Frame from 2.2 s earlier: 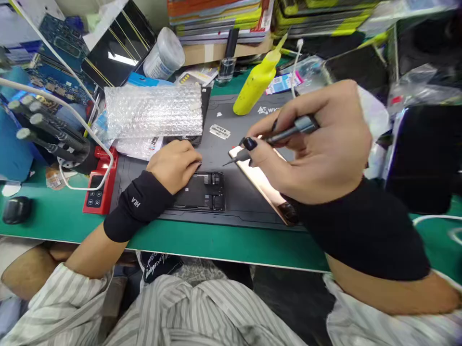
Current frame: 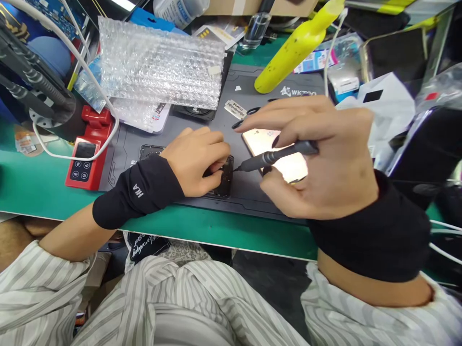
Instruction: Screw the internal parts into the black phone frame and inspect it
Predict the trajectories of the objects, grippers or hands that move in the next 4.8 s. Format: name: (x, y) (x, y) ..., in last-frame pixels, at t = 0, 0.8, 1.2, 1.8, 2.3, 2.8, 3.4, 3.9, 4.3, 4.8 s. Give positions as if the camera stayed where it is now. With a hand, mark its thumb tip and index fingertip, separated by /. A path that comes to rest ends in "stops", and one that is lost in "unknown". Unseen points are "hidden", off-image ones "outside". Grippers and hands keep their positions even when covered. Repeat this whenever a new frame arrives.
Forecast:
gray precision screwdriver: (276, 156) (299, 146) (328, 130) (266, 146) (246, 162) (261, 147) (257, 150) (259, 146) (261, 150) (275, 145)
left hand: (218, 172)/(214, 172) (220, 173)/(224, 166) (221, 146)/(219, 149) (211, 152)/(213, 153) (215, 173)/(210, 172) (208, 171)/(209, 172) stops
right hand: (255, 172)/(277, 160) (270, 149)/(303, 155) (283, 135)/(336, 137) (240, 132)/(260, 143) (252, 166)/(248, 170) (244, 156)/(268, 142) (244, 163)/(259, 153) (248, 161)/(258, 148) (248, 167)/(263, 144) (242, 151)/(285, 140)

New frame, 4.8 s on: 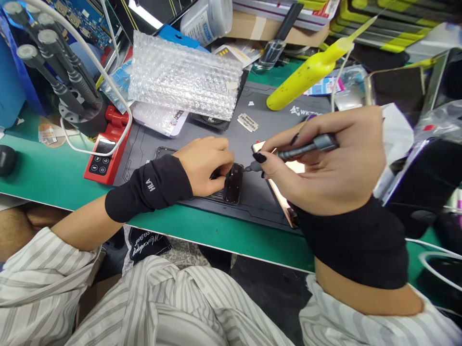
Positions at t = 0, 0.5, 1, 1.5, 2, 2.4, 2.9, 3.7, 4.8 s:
gray precision screwdriver: (290, 155) (279, 168) (275, 162) (297, 155) (297, 162) (298, 167) (280, 175) (290, 173) (322, 163)
left hand: (221, 175)/(221, 177) (219, 175)/(220, 176) (220, 175)/(221, 176) (222, 174)/(226, 172) (221, 150)/(224, 150) (223, 170)/(237, 172) (223, 179)/(223, 184) (222, 180)/(225, 187) (231, 174)/(244, 170)
right hand: (257, 158)/(301, 151) (241, 158)/(274, 169) (268, 176)/(278, 160) (277, 162)/(309, 153) unknown

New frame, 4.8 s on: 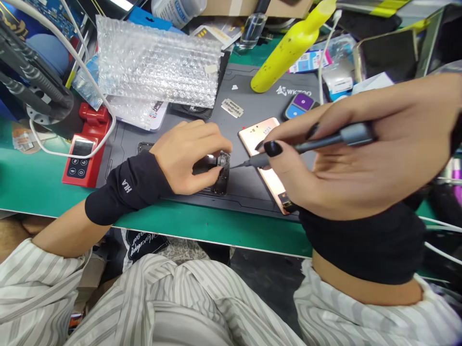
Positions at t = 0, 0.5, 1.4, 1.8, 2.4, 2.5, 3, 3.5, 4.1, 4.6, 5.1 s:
gray precision screwdriver: (301, 147) (288, 158) (273, 162) (270, 163) (247, 166) (252, 164) (259, 170) (254, 164) (276, 153) (268, 161) (261, 168)
left hand: (214, 166)/(228, 160) (215, 174)/(226, 171) (204, 164)/(222, 164) (198, 175)/(208, 178) (203, 177)/(208, 180) (202, 177)/(207, 179) (198, 177)/(207, 181) stops
right hand: (269, 148)/(299, 151) (262, 155)/(293, 164) (249, 160)/(286, 176) (239, 157)/(277, 174) (230, 171)/(248, 166) (235, 167)/(253, 170) (239, 183)/(262, 181) (243, 177)/(260, 175) (251, 172)/(264, 175) unknown

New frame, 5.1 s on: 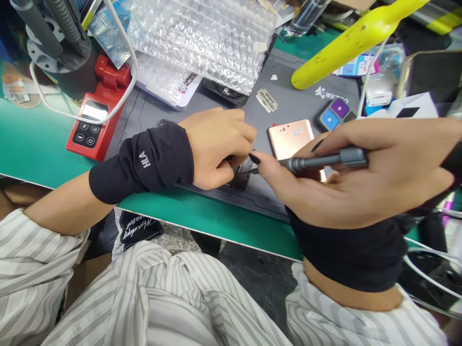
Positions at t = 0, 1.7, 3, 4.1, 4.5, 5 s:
gray precision screwdriver: (309, 163) (363, 158) (273, 194) hidden hidden hidden
left hand: (224, 165)/(224, 171) (233, 125)/(226, 128) (229, 160)/(243, 164) (218, 166)/(240, 163) (220, 168)/(238, 164) (216, 166)/(238, 164)
right hand: (252, 157)/(304, 165) (314, 152)/(371, 170) (261, 194)/(319, 220) unknown

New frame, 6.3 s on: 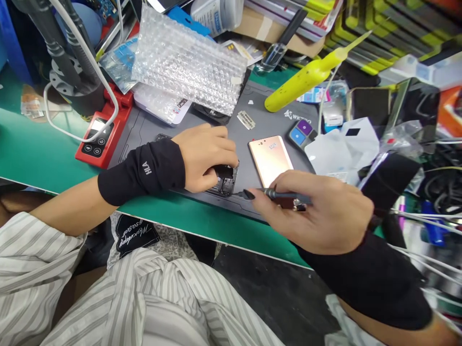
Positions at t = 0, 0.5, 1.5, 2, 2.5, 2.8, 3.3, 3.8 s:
gray precision screwdriver: hidden hidden (277, 195) (278, 195) (316, 138) (325, 132) (288, 179) (277, 186)
left hand: (212, 171)/(229, 174) (213, 172)/(229, 175) (212, 173)/(230, 173) (213, 174)/(231, 172) (226, 147)/(237, 133) (227, 141)/(227, 137) (219, 137)/(221, 137) (225, 138)/(223, 140)

